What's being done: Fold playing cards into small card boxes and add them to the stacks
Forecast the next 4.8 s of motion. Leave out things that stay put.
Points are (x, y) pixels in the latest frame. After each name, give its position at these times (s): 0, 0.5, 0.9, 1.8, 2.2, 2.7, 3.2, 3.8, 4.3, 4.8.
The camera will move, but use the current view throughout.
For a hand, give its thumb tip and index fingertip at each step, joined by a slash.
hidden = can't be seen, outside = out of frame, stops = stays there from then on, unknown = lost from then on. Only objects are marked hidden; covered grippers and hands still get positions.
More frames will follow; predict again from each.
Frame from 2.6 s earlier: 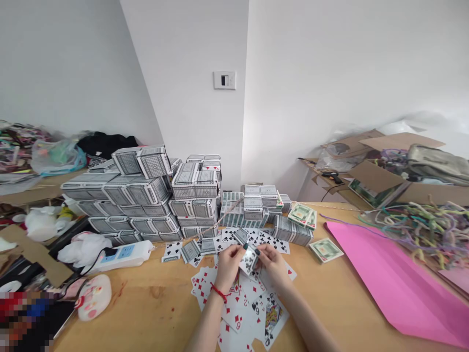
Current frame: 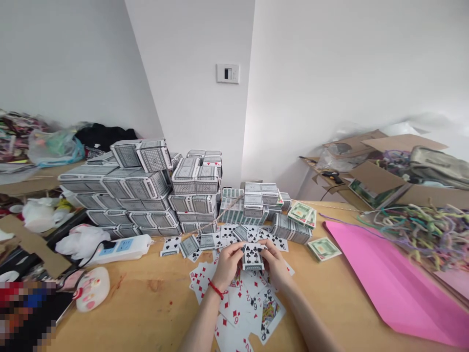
folded playing card box: (252, 257) (250, 260) (250, 263) (248, 263) (246, 267) (244, 265) (249, 249) (251, 242) (251, 247) (248, 247)
left hand: (245, 251)/(252, 245) (242, 252)/(247, 253) (243, 254)/(247, 256) (247, 249)/(241, 259) (245, 250)/(236, 261) (245, 249)/(238, 261) (237, 241)/(246, 245) (247, 242)/(252, 242) (247, 245)/(245, 252) (245, 245)/(243, 252)
right hand: (259, 251)/(258, 248) (259, 252)/(255, 251) (250, 252)/(252, 260) (252, 253)/(251, 262) (248, 260)/(250, 270) (248, 260)/(249, 268) (256, 245)/(253, 247) (258, 242)/(257, 244) (258, 244)/(261, 249) (252, 245)/(252, 239)

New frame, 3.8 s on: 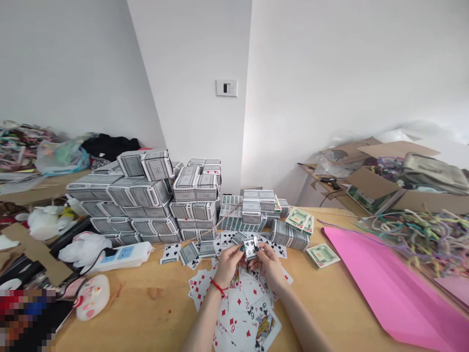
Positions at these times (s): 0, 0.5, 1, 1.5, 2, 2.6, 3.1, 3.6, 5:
folded playing card box: (250, 248) (250, 253) (247, 254) (247, 257) (253, 261) (254, 250) (249, 256) (249, 258) (247, 260)
left hand: (245, 248)/(251, 248) (246, 251)/(244, 258) (244, 251)/(242, 258) (242, 252)/(245, 249) (247, 257)/(250, 258) (250, 260)/(246, 262) (247, 269)/(248, 269) (247, 270)/(249, 270) (247, 271)/(250, 272)
right hand: (257, 248)/(256, 250) (257, 250)/(260, 255) (251, 251)/(252, 245) (255, 251)/(249, 248) (259, 251)/(253, 251) (266, 244)/(262, 249) (258, 254)/(256, 257) (257, 252)/(252, 244) (254, 256)/(247, 243)

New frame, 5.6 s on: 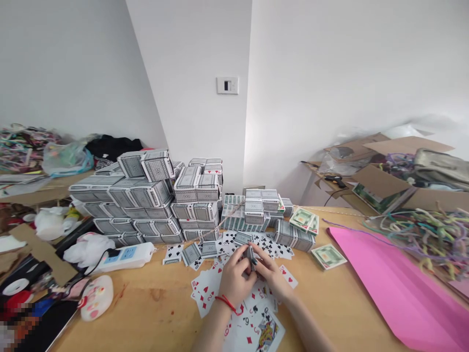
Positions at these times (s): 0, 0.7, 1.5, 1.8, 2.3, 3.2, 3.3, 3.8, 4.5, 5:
left hand: (249, 272)/(250, 278) (245, 261)/(248, 263) (248, 264)/(253, 265) (252, 273)/(257, 262) (255, 277)/(253, 252) (254, 277)/(253, 252) (254, 278)/(253, 253) (250, 273)/(252, 250) (248, 273)/(254, 250) (244, 267)/(248, 246)
right hand: (255, 263)/(251, 243) (254, 264)/(258, 238) (250, 279)/(250, 250) (253, 279)/(255, 243) (260, 263)/(257, 242) (259, 268)/(256, 246) (259, 268)/(255, 247) (259, 253)/(251, 251) (261, 253)/(258, 265) (257, 259)/(253, 247)

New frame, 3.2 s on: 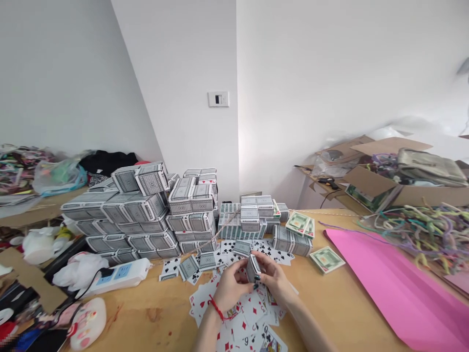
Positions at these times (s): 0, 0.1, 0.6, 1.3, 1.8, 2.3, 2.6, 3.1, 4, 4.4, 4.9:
folded playing card box: (253, 269) (253, 269) (251, 269) (256, 270) (250, 265) (258, 272) (256, 272) (256, 272) (227, 245) stops
left hand: (255, 287)/(252, 261) (255, 288)/(252, 261) (250, 283)/(251, 258) (248, 284)/(253, 258) (244, 277)/(247, 254) (257, 282)/(254, 254) (257, 269)/(257, 274) (256, 270)/(253, 290) (234, 257)/(235, 253) (239, 264)/(243, 261) (239, 264)/(243, 262)
right hand: (258, 277)/(254, 254) (258, 277)/(254, 255) (258, 261)/(250, 260) (260, 261)/(258, 274) (256, 268)/(252, 256) (263, 260)/(263, 270) (263, 261)/(264, 277) (263, 260)/(261, 276) (259, 263)/(258, 261) (257, 267)/(264, 250) (259, 264)/(257, 256)

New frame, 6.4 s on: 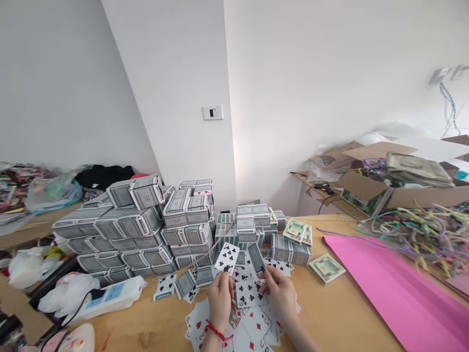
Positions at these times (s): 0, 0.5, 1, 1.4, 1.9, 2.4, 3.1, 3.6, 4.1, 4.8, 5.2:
eight of spades playing card: (226, 258) (243, 263) (245, 267) (243, 269) (244, 272) (247, 273) (247, 274) (247, 276) (248, 276) hidden hidden
black clubs playing card: (256, 258) (248, 261) (251, 268) (249, 271) (251, 272) (251, 281) stops
left hand: (228, 269)/(230, 290) (240, 276)/(240, 291) (237, 275)/(236, 290) (235, 272)/(238, 273) (248, 281)/(247, 279) (242, 275)/(241, 289) (245, 279)/(241, 288) (246, 279)/(245, 287) (237, 273)/(241, 270) (244, 277)/(250, 274) (247, 277)/(251, 276)
right hand: (266, 269)/(261, 269) (261, 281)/(256, 276) (265, 270)/(267, 288) (256, 277)/(264, 288) (261, 271)/(261, 280) (263, 270)/(261, 277) (262, 273)/(262, 282) (260, 274)/(262, 284) stops

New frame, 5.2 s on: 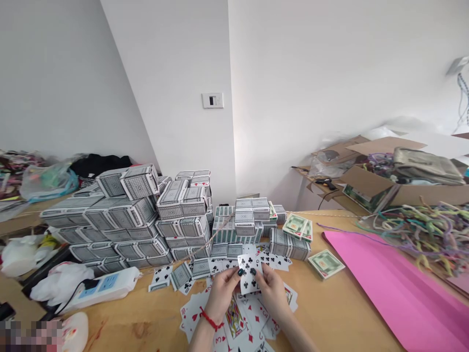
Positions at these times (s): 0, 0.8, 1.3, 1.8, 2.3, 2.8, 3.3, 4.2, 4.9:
left hand: (243, 271)/(248, 270) (241, 270)/(238, 288) (238, 267)/(241, 279) (242, 271)/(248, 279) (241, 270)/(238, 288) (239, 269)/(235, 289) (236, 270)/(236, 287) stops
right hand: (255, 270)/(259, 281) (252, 273)/(253, 280) (251, 271)/(253, 279) (255, 269)/(256, 277) (253, 270)/(255, 277) (252, 273)/(252, 280) (249, 277)/(249, 283) (250, 273)/(255, 286) (252, 270)/(255, 283)

